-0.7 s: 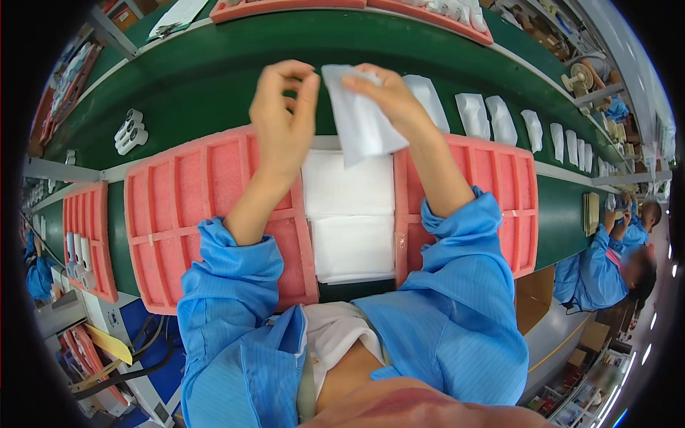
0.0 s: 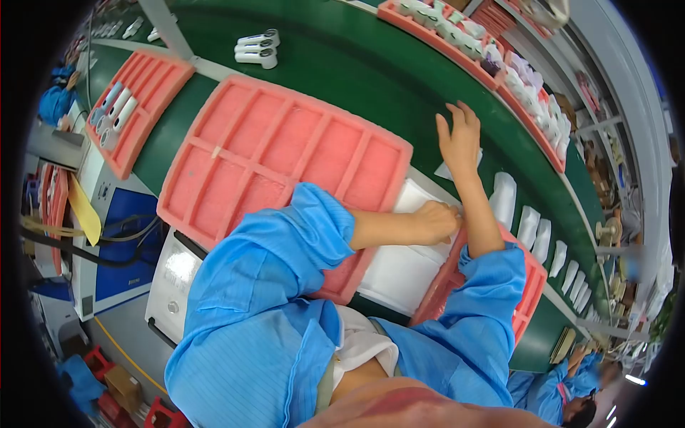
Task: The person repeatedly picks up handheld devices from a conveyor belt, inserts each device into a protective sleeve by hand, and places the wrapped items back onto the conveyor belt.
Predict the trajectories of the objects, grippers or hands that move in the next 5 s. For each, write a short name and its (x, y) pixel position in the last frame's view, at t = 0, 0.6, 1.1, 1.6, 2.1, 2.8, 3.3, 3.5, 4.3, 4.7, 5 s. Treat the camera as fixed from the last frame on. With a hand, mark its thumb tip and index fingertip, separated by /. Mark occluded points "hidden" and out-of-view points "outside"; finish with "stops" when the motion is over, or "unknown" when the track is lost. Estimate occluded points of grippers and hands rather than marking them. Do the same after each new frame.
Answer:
white handheld fan: (256, 59) (255, 60) (290, 60) (496, 149) (511, 186) (501, 192) (496, 178) (489, 188) (517, 189) stops
white handheld fan: (255, 48) (255, 48) (255, 48) (255, 48) (255, 48) (255, 48) (255, 48) (255, 48) (255, 48) (301, 69) (381, 100)
translucent white protective sleeve: (420, 205) hidden hidden (433, 223) (487, 172) (487, 176) (483, 189) (476, 190) (518, 190) stops
translucent white protective sleeve: hidden hidden hidden hidden (476, 235) (476, 235) (476, 235) (476, 235) (424, 209) (420, 206) (417, 204)
left hand: (444, 242)/(450, 224) (435, 242)/(445, 228) (439, 241)/(444, 233) (459, 218)/(457, 214) (480, 157)/(478, 155) (477, 192)/(505, 163) (496, 172)/(500, 147) (487, 161)/(483, 148) (446, 240)/(452, 220) (447, 236)/(457, 225) (452, 234)/(459, 226)
right hand: (438, 117)/(448, 107) (263, 71)/(266, 57) (292, 70)/(298, 71) (504, 148)/(488, 144) (513, 183)/(508, 161) (509, 170)/(499, 174) (516, 173)/(494, 138) (486, 180)/(487, 138) (438, 124)/(447, 105) (315, 73)/(316, 56) (390, 113)/(392, 103)

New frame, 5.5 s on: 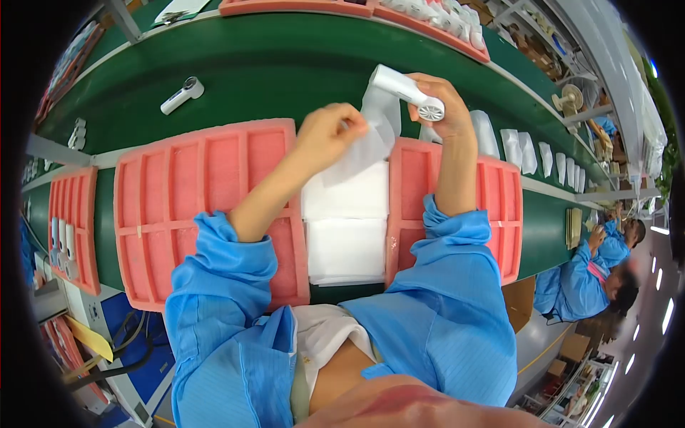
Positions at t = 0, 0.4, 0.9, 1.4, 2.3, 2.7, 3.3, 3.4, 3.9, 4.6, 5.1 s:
white handheld fan: (407, 92) (390, 123) (356, 104) (352, 120) (360, 103) stops
white handheld fan: (182, 96) (182, 96) (182, 96) (182, 96) (205, 95) (311, 68) (413, 128) (401, 136) (381, 119) (360, 126) (353, 142)
translucent white protective sleeve: (366, 137) (364, 123) (360, 113) (354, 127) (360, 104) stops
translucent white protective sleeve: (347, 195) (347, 195) (347, 195) (347, 195) (342, 191) (341, 190) (360, 143) (369, 136) (365, 106) (369, 136) (362, 148)
left hand: (365, 130)/(359, 128) (362, 111)/(355, 109) (371, 126)/(357, 70) (338, 85)/(326, 81) (378, 191)/(376, 174) (373, 179)/(366, 174) (362, 123)/(350, 121) (367, 123)/(353, 118) (369, 141)/(365, 100) (358, 111)/(352, 100) (335, 86)/(331, 89)
right hand: (420, 81)/(396, 80) (388, 116)/(376, 102) (411, 71)/(382, 74) (335, 119)/(342, 63) (211, 97)/(212, 74) (313, 63)/(306, 73) (418, 123)/(398, 104) (401, 131)/(389, 116) (400, 90)/(385, 106) (387, 72)/(344, 79) (344, 125)/(329, 97)

